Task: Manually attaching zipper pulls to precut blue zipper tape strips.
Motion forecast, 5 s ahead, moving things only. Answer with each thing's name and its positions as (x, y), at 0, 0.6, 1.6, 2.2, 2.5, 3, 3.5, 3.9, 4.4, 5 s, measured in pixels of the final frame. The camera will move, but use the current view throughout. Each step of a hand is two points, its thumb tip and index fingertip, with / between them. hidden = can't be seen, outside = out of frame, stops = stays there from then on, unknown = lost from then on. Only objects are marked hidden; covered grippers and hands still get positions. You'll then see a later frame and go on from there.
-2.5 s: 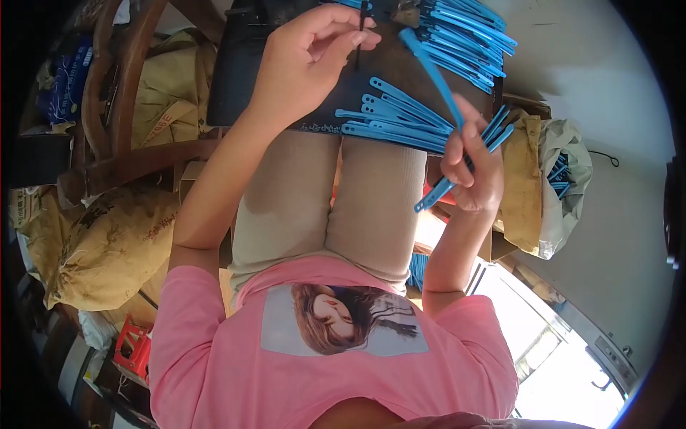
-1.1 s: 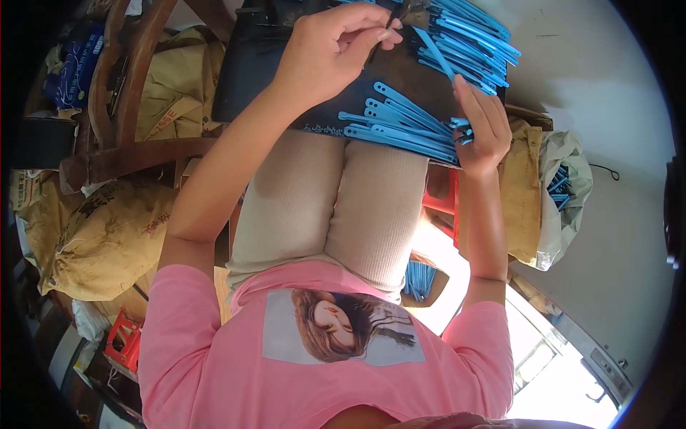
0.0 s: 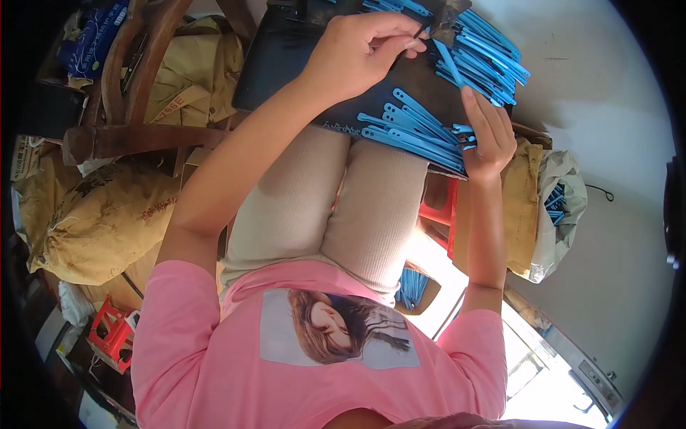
bundle of blue strips with black tips: (465, 136) (465, 136) (459, 110) (496, 121) (458, 118) (436, 107) (407, 100) (431, 96) (507, 145) (474, 147)
blue plastic strip: (451, 68) (450, 68) (438, 65) hidden hidden hidden hidden hidden hidden hidden
blue plastic strip: (427, 116) (427, 116) (427, 116) (427, 116) (427, 116) (427, 116) (440, 105) (451, 96) (465, 85) (466, 73)
thin black piece: hidden hidden hidden hidden hidden (359, 35) (378, 38) (377, 36) (386, 53) (403, 46)
left hand: (410, 42)/(415, 34) (409, 43)/(416, 37) (416, 63)/(422, 55) (333, 44)/(342, 31) (331, 32)/(338, 25) (362, 44)/(362, 32) (382, 48)/(377, 47) (379, 51)/(385, 47) (383, 50)/(389, 42) (399, 53)/(404, 49)
right hand: (472, 120)/(467, 86) (469, 125)/(464, 86) (423, 94)/(442, 62) (480, 104)/(480, 105) (447, 118)/(452, 103) (428, 113)/(432, 99) (411, 110)/(414, 95) (428, 112)/(426, 92) (538, 120)/(519, 111) (513, 106)/(501, 92)

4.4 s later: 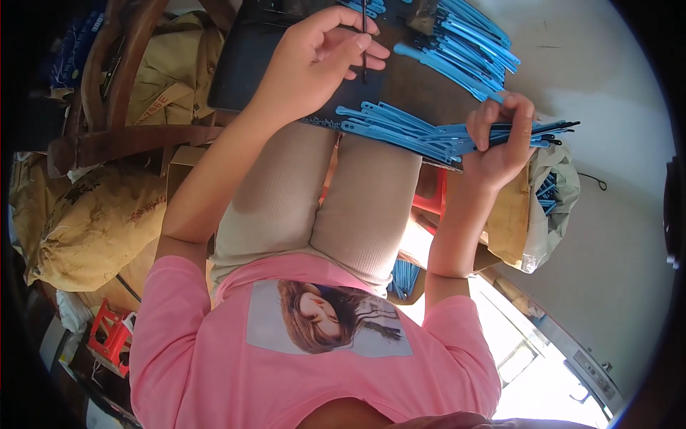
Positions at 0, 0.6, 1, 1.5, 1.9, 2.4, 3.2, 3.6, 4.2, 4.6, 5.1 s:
bundle of blue strips with black tips: (495, 134) (461, 136) (449, 136) (445, 134) (440, 134) (438, 131) (433, 133) (452, 131) (503, 139) (489, 141) (438, 111)
blue plastic strip: (448, 72) (450, 59) (450, 61) (446, 64) (438, 58) (439, 56) (433, 57) (389, 56) (423, 72) hidden hidden
thin black piece: (364, 41) (382, 33) (391, 34) (390, 33) (387, 30) (393, 29) (391, 31) (387, 67) hidden hidden hidden
left hand: (361, 38)/(367, 30) (378, 41)/(384, 36) (385, 42)/(392, 37) (385, 42)/(391, 35) (381, 41)/(389, 34) (386, 36)/(396, 32) (384, 38)/(394, 34) (371, 39)/(388, 26) (407, 81)/(415, 68) (362, 79)/(375, 60) (305, 37)/(317, 27)
right hand: (528, 109)/(507, 99) (501, 94)/(489, 79) (496, 98)/(484, 85) (495, 95)/(477, 84) (485, 93)/(473, 85) (483, 92)/(471, 83) (475, 86)/(459, 77) (429, 94)/(421, 95) (447, 104)/(465, 88) (479, 104)/(465, 116) (420, 114)/(431, 93)

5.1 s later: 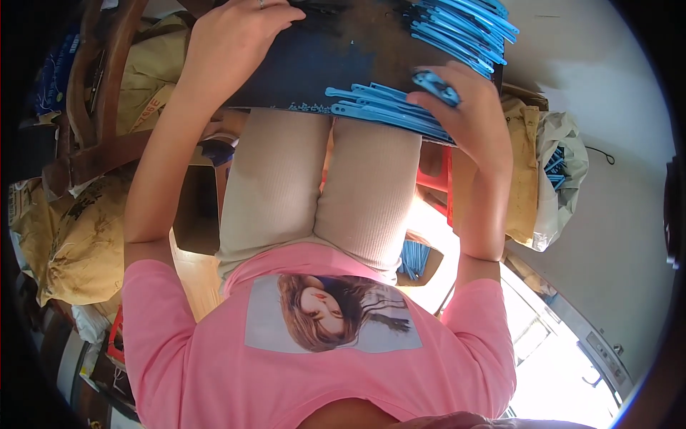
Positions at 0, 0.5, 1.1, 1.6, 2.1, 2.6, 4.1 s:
bundle of blue strips with black tips: (437, 87) (416, 89) (437, 66) (431, 55) (434, 54) hidden (423, 87)
blue plastic strip: hidden hidden (410, 25) (400, 11) (399, 9) hidden hidden
left hand: (287, 22)/(299, 10) (290, 25)/(308, 13) outside (359, 5)/outside (358, 13)/outside (362, 13)/outside (286, 23)/(302, 12)
right hand: (418, 91)/(428, 69) (411, 97)/(411, 78) (417, 59)/(414, 24) (401, 40)/(407, 13) (409, 41)/(413, 13) unknown

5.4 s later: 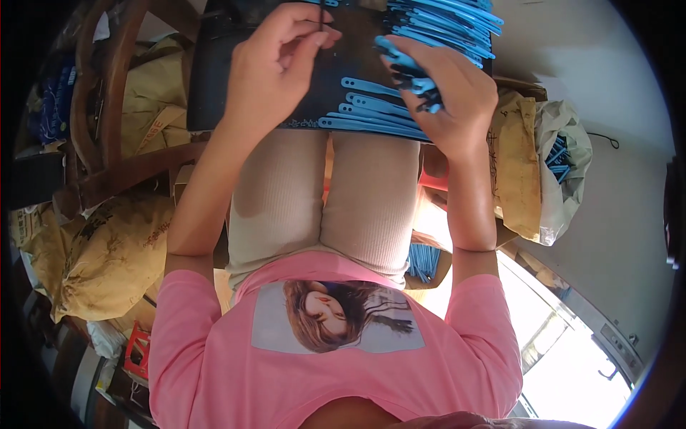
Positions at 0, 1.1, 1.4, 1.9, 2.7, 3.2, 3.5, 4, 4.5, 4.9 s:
bundle of blue strips with black tips: (416, 84) (405, 49) (402, 49) (456, 68) (447, 97) (457, 93) (493, 88) (457, 75) (442, 67) (381, 88)
blue plastic strip: (390, 48) (377, 18) (371, 17) hidden hidden hidden hidden hidden hidden hidden
thin black piece: (322, 18) (351, 14) (347, 12) hidden hidden hidden hidden hidden hidden hidden
blue plastic strip: (381, 89) (381, 89) (381, 89) (381, 89) (381, 89) (383, 77) (410, 60) (393, 50) hidden hidden
thin black piece: hidden hidden hidden hidden hidden (342, 39) (382, 29) (364, 19) (304, 9) (321, 5)
left hand: (316, 36)/(317, 17) (337, 31)/(338, 9) (335, 26)/(336, 6) (345, 79)/(351, 65) (270, 38)/(278, 23) (353, 41)/(355, 28) (380, 43)/(389, 34) (368, 31)/(364, 25) (309, 18)/(308, 14) (324, 14)/(318, 17)
right hand: (405, 82)/(389, 43) (374, 37)/(385, 17) (369, 37)/(382, 19) (413, 42)/(419, 43) (432, 103)/(442, 84) (436, 94)/(444, 78) (438, 63)/(438, 40) (437, 26)/(435, 9) (418, 61)/(429, 43) (385, 98)/(376, 72)

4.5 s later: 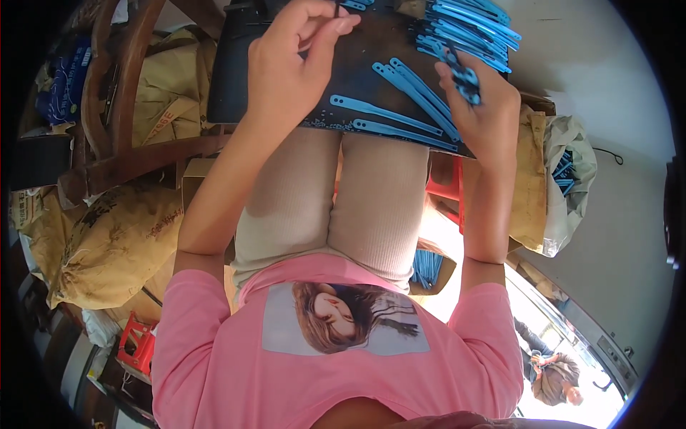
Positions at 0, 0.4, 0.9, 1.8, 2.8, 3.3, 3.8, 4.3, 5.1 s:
bundle of blue strips with black tips: (463, 78) (401, 94) (435, 60) (436, 53) (440, 75) (488, 101) (457, 103) (422, 116) (426, 108)
thin black piece: (337, 10) (354, 8) (381, 15) (384, 17) hidden hidden hidden hidden hidden
blue plastic strip: hidden hidden (409, 30) (406, 23) (407, 48) hidden hidden hidden hidden
left hand: (341, 20)/(340, 16) (355, 17)/(350, 19) (374, 31)/(374, 25) (373, 31)/(373, 23) (386, 64)/(386, 50) (294, 37)/(304, 22) (304, 31)/(312, 19) (297, 28)/(305, 15) (371, 98)/(365, 82)
right hand: (440, 71)/(452, 54) (405, 105)/(398, 79) (407, 49)/(421, 28) (397, 34)/(415, 21) (387, 58)/(402, 37) (451, 66)/(471, 73) (428, 101)/(438, 83) (423, 126)/(423, 103) (425, 114)/(415, 82)

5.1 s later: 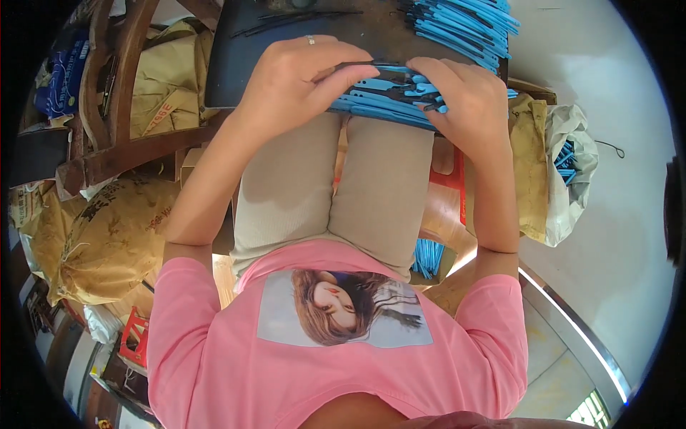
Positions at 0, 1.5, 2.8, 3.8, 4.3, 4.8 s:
bundle of blue strips with black tips: (427, 91) (480, 124) (441, 44) (514, 96) (456, 94) (456, 95)
blue plastic strip: (390, 69) (446, 92) (408, 11) hidden hidden hidden
thin black piece: (362, 62) (348, 0) outside hidden hidden hidden
blue plastic strip: hidden (400, 88) (400, 88) (400, 88) (400, 88) (402, 67)
left hand: (370, 80)/(365, 64) (350, 22)/(347, 8) (377, 8)/outside (305, 28)/(310, 12) (302, 23)/(308, 9) (380, 71)/(376, 48)
right hand: (426, 98)/(415, 65) (439, 102)/(441, 74) (408, 27)/(419, 9) (470, 70)/(485, 66) (442, 100)/(451, 82) (448, 100)/(449, 80)

